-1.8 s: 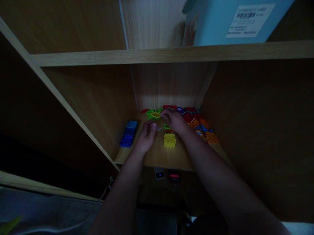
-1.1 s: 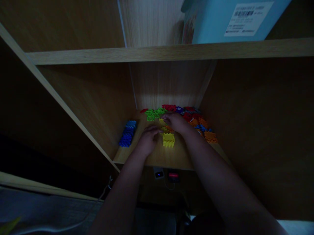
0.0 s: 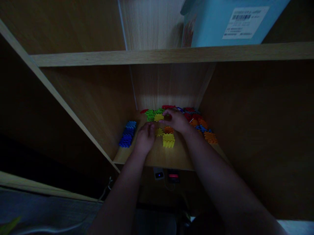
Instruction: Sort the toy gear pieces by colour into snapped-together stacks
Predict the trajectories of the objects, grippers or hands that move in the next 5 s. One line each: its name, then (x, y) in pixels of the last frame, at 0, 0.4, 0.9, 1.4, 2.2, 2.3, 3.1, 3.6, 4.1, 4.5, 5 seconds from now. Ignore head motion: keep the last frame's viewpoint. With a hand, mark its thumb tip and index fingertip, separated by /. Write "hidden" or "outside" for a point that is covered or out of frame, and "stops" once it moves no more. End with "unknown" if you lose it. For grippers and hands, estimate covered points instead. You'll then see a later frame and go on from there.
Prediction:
plain yellow gear piece: (159, 117) (152, 120) (156, 123) (157, 122) (162, 131) (162, 133) (169, 136) stops
left hand: (154, 126)/(156, 125) (152, 123)/(152, 126) (155, 125)/(155, 128) (156, 125)/(157, 128) (158, 127)/(159, 127) (159, 128)/(160, 128) (170, 148)/(167, 129) (169, 146)/(166, 129) (169, 146)/(166, 129) (169, 146)/(167, 130) (164, 136)/(163, 127)
right hand: (160, 121)/(163, 117) (153, 126)/(154, 117) (156, 118)/(156, 122) (159, 117)/(158, 119) (164, 138)/(163, 126) (165, 140)/(164, 130) (172, 141)/(173, 135) stops

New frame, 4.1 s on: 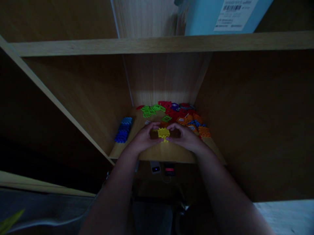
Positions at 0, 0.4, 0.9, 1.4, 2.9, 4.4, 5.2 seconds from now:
plain yellow gear piece: (154, 128) (154, 128) (154, 128) (155, 127) (152, 128) (146, 121) (156, 123)
left hand: (164, 141)/(161, 124) (164, 140)/(162, 125) (159, 131)/(158, 123) (154, 131)/(154, 127) (153, 132)/(150, 125) (148, 121)/(148, 118) (152, 130)/(159, 129)
right hand: (167, 138)/(167, 131) (167, 138)/(167, 130) (167, 137)/(167, 130) (170, 129)/(170, 129) (171, 128)/(170, 130) (171, 127)/(172, 130) (164, 133)/(164, 125)

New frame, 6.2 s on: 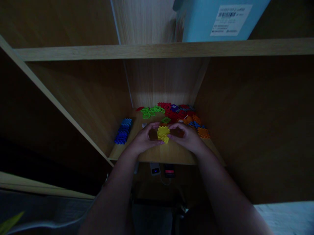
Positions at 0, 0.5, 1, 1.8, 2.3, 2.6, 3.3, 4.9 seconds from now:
left hand: (165, 143)/(160, 124) (163, 141)/(160, 125) (163, 141)/(161, 125) (163, 143)/(161, 126) (163, 143)/(161, 127) (164, 143)/(161, 127) (164, 143)/(161, 127) (150, 124)/(154, 128)

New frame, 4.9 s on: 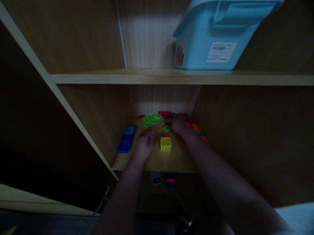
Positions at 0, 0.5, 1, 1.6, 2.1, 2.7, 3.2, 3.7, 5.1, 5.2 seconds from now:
plain yellow gear piece: hidden hidden hidden hidden (166, 117) (165, 116) (167, 109) (161, 108) (168, 107) (167, 107)
yellow gear piece with white window: hidden hidden hidden hidden hidden hidden (164, 117) (155, 118) (162, 116) (163, 116)
red gear piece: hidden hidden hidden hidden hidden hidden (164, 122) (151, 122) hidden hidden
left hand: (153, 133)/(156, 136) (157, 134)/(158, 138) (155, 133)/(157, 137) (155, 133)/(157, 138) (155, 133)/(158, 138) (155, 133)/(157, 138) (152, 131)/(155, 135) (151, 129)/(146, 124) (154, 135)/(155, 132) (156, 137)/(158, 136)

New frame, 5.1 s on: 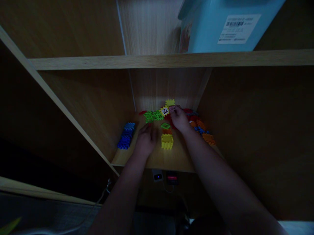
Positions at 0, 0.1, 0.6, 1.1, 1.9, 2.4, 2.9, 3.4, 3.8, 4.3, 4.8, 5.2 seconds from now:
plain yellow gear piece: (170, 102) (170, 103) (169, 100) (159, 125) (160, 132) (169, 132) (167, 136) (167, 137) (167, 137) (168, 138) hidden hidden
yellow gear piece with white window: (164, 112) (165, 112) (162, 111) (154, 130) (153, 132) (151, 129) (149, 127) (150, 127) (149, 126) (159, 131) (160, 140) (161, 140)
left hand: (155, 132)/(156, 128) (157, 134)/(159, 132) (150, 124)/(153, 127) (153, 127)/(154, 127) (156, 130)/(156, 134) (149, 124)/(152, 126) (152, 125)/(149, 121) (152, 125)/(149, 121) (152, 125)/(146, 122) (162, 134)/(155, 123) (159, 133)/(158, 132) (162, 134)/(158, 126)
right hand: (170, 107)/(168, 110) (170, 107)/(168, 110) (166, 110)/(165, 110) (160, 136)/(155, 133) (164, 142)/(162, 136) (173, 137)/(176, 136) (171, 140)/(173, 139) (171, 141)/(173, 137) (171, 142)/(172, 137) (170, 139)/(165, 129) (165, 146)/(165, 144) (165, 146)/(170, 145)

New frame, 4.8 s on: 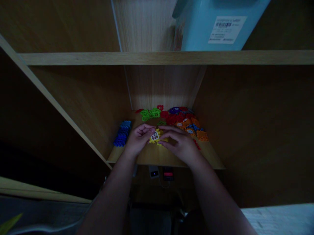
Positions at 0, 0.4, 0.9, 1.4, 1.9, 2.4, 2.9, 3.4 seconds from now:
yellow gear piece with white window: (155, 136) (156, 137) (161, 132) stops
left hand: (155, 130)/(154, 130) (157, 131)/(153, 124) (153, 126)/(152, 124) (158, 140)/(158, 126) (159, 141)/(159, 126) (159, 141)/(158, 127) (160, 142)/(159, 127) (143, 134)/(143, 127)
right hand: (159, 142)/(159, 140) (159, 143)/(164, 142) (165, 136)/(170, 132) (166, 138)/(169, 133) (166, 139)/(168, 132) (166, 139)/(168, 132) (167, 146)/(168, 133) (166, 147)/(167, 129)

